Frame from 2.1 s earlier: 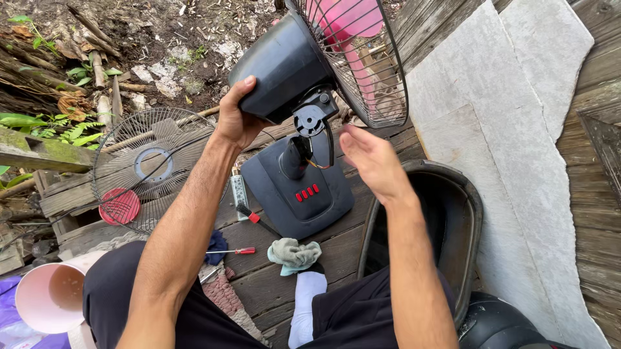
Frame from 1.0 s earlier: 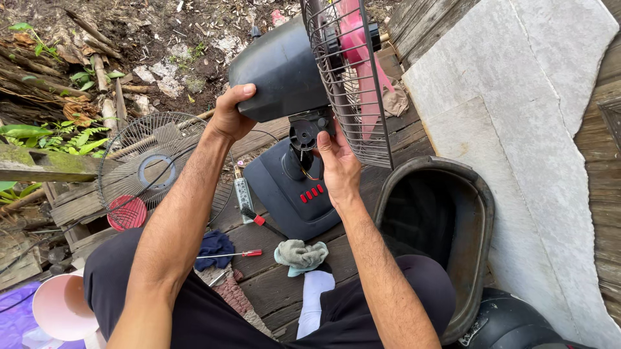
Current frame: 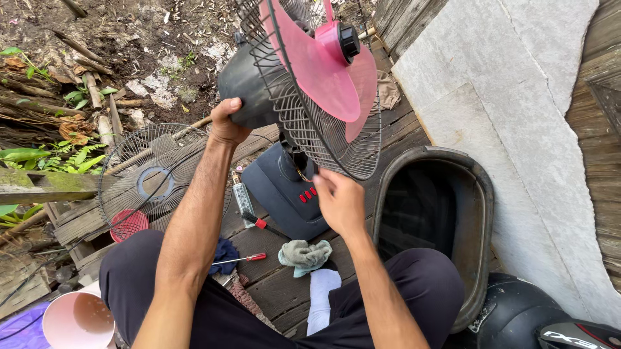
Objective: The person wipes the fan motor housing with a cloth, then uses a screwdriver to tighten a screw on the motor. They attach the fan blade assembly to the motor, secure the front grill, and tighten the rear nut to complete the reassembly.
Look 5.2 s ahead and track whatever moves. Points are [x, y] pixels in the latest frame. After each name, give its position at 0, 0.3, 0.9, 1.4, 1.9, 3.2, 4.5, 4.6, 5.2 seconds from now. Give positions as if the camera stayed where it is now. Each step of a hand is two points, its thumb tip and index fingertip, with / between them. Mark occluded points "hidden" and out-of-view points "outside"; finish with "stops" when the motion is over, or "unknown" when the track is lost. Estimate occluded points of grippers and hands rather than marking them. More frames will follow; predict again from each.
fan head with black motor, pink blades and rear grill: [301, 68] [294, 61] [291, 65] [303, 80] [311, 85] [292, 126] [282, 153] [282, 157] [274, 166]
left hand: [237, 103]/[258, 81] [232, 101]/[255, 83] [229, 106]/[252, 83] [235, 107]/[257, 91] [244, 108]/[252, 102] [258, 112]/[265, 100] [257, 126]/[265, 108] [256, 130]/[264, 110] [241, 148]/[253, 126]
right hand: [319, 179]/[320, 175] [383, 158]/[394, 140] [365, 79]/[393, 55] [374, 87]/[375, 95] [388, 101]/[388, 107] [423, 130]/[416, 128] [423, 148]/[410, 140] [424, 142]/[410, 135] [417, 141]/[404, 132]

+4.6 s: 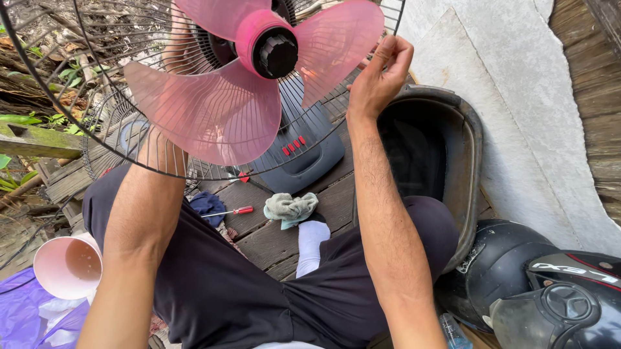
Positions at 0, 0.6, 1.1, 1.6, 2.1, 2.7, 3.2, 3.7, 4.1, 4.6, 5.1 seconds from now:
fan head with black motor, pink blades and rear grill: [244, 58] [237, 68] [224, 39] [172, 2] [146, 33] [143, 50] [149, 53] [145, 59] [126, 62] [127, 60] [130, 58]
left hand: [211, 17]/[222, 3] [198, 40]/[213, 25] [186, 24]/[203, 9] [156, 39]/[175, 24] [145, 76]/[163, 56] [161, 101]/[180, 84] [162, 104]/[181, 88] [168, 112]/[185, 95] [161, 110]/[178, 93] stops
right hand: [392, 41]/[381, 41] [384, 39]/[374, 37] [388, 2]/[377, 14] outside [287, 70]/[282, 61] [282, 81]/[263, 74] [287, 88]/[287, 87] [276, 56]/[270, 55] [273, 78]/[273, 75] [274, 79]/[249, 58] [276, 77]/[263, 63]

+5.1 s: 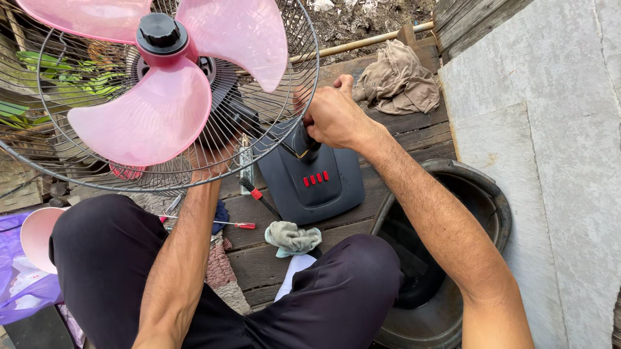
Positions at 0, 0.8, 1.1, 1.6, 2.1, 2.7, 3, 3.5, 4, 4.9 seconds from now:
fan head with black motor, pink blades and rear grill: [170, 63] [178, 63] [177, 62] [186, 46] [248, 33] [357, 68] [370, 85] [393, 129] [412, 149] [412, 154]
left hand: [183, 118]/[207, 104] [186, 124]/[209, 106] [189, 123]/[211, 107] [196, 112]/[216, 100] [201, 74]/[233, 70] [280, 70]/[297, 28] [298, 89]/[307, 25] [320, 116]/[325, 30] [333, 132]/[343, 34] [311, 153]/[327, 115]
right hand: [314, 128]/[304, 111] [315, 127]/[293, 101] [321, 130]/[292, 110] [358, 48]/[340, 49] [375, 67]/[369, 76] [424, 127]/[405, 118] [413, 143]/[398, 134] [453, 178]/[466, 142] [461, 164]/[440, 137] [451, 181]/[431, 154]

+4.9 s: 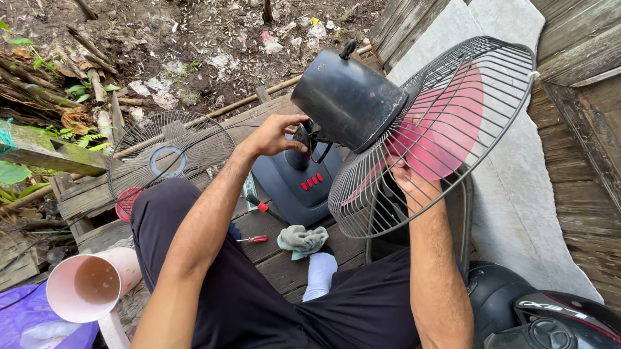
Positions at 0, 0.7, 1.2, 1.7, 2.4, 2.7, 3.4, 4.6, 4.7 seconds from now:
fan head with black motor, pink blades and rear grill: [393, 118] [392, 108] [380, 92] [308, 53] [249, 60] [243, 66] [238, 53] [248, 53] [248, 52]
dark fan base with red buttons: [299, 178] [301, 176] [286, 171] stops
small black brush with red band: [264, 207] [264, 207] [264, 207] [264, 207] [264, 207] [262, 202] [266, 124] [251, 123] [244, 122]
left hand: [304, 151]/[310, 117] [313, 151]/[310, 123] [302, 109]/[279, 42] [230, 90]/[217, 50] [197, 110]/[172, 90] [191, 111]/[168, 94] [192, 109]/[160, 91] [212, 106]/[160, 81] [213, 106]/[160, 81]
right hand: [427, 128]/[406, 115] [424, 125]/[404, 114] [420, 89]/[400, 80] [341, 19]/[321, 26] [328, 184]/[341, 181] [263, 202]/[269, 187] [270, 136]/[273, 120] [264, 129]/[260, 123] [257, 125]/[251, 118]

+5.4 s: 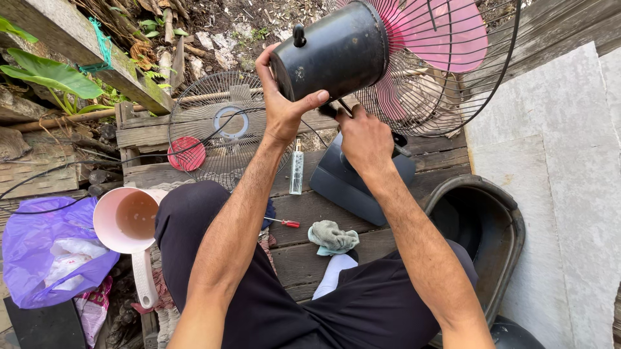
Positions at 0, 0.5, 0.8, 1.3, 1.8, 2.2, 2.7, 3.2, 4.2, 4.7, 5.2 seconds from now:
fan head with black motor, pink blades and rear grill: [378, 47] [381, 48] [383, 47] [383, 48] [386, 47] [386, 49] [388, 53] [390, 56] [395, 74] [393, 61] [366, 50]
small black brush with red band: [336, 115] [342, 120] [346, 114] [343, 114] [353, 118] [351, 115] [351, 123] [344, 123] [353, 128] [346, 129] [340, 131]
left hand: [324, 95]/[276, 47] [327, 98]/[278, 43] [328, 99]/[278, 45] [328, 98]/[278, 44] [330, 99]/[281, 45] [333, 97]/[281, 44] [337, 100]/[286, 47] [337, 102]/[289, 51] [351, 117]/[309, 55] [339, 105]/[288, 44] [303, 88]/[260, 44]
right hand: [348, 121]/[341, 111] [346, 126]/[348, 123] [344, 114]/[348, 120] [344, 115]/[341, 121] [352, 121]/[353, 120] [346, 115]/[353, 125] [346, 120]/[353, 129] [346, 126]/[350, 137] [344, 129]/[352, 136] [340, 127]/[348, 136] [332, 130]/[340, 138]

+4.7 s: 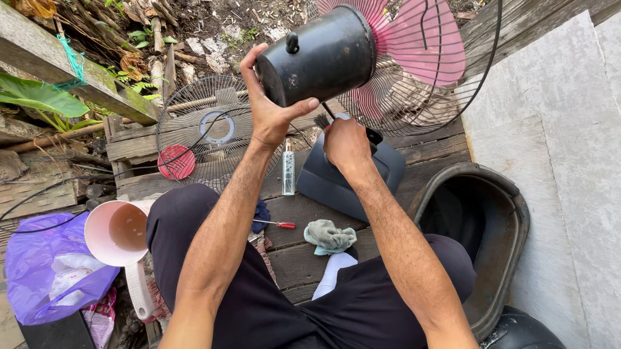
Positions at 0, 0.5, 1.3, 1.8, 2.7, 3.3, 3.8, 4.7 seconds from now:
fan head with black motor, pink blades and rear grill: [369, 53] [342, 45] [346, 52] [350, 55] [416, 31] [462, 67] [467, 109] [462, 135]
small black brush with red band: [327, 127] [317, 131] [300, 167] [289, 197] [296, 204] stops
left hand: [318, 104]/[261, 46] [280, 89]/[235, 48] [284, 98]/[237, 50] [288, 99]/[242, 52] [335, 85]/[292, 20] [367, 102]/[347, 40] [380, 130]/[371, 60] [371, 126]/[386, 64]
right hand: [326, 125]/[336, 133] [317, 129]/[327, 136] [304, 172]/[305, 164] [297, 189]/[300, 178] [429, 153]/[457, 142] [393, 124]/[392, 107] [397, 144]/[397, 132] [385, 146]/[393, 158]

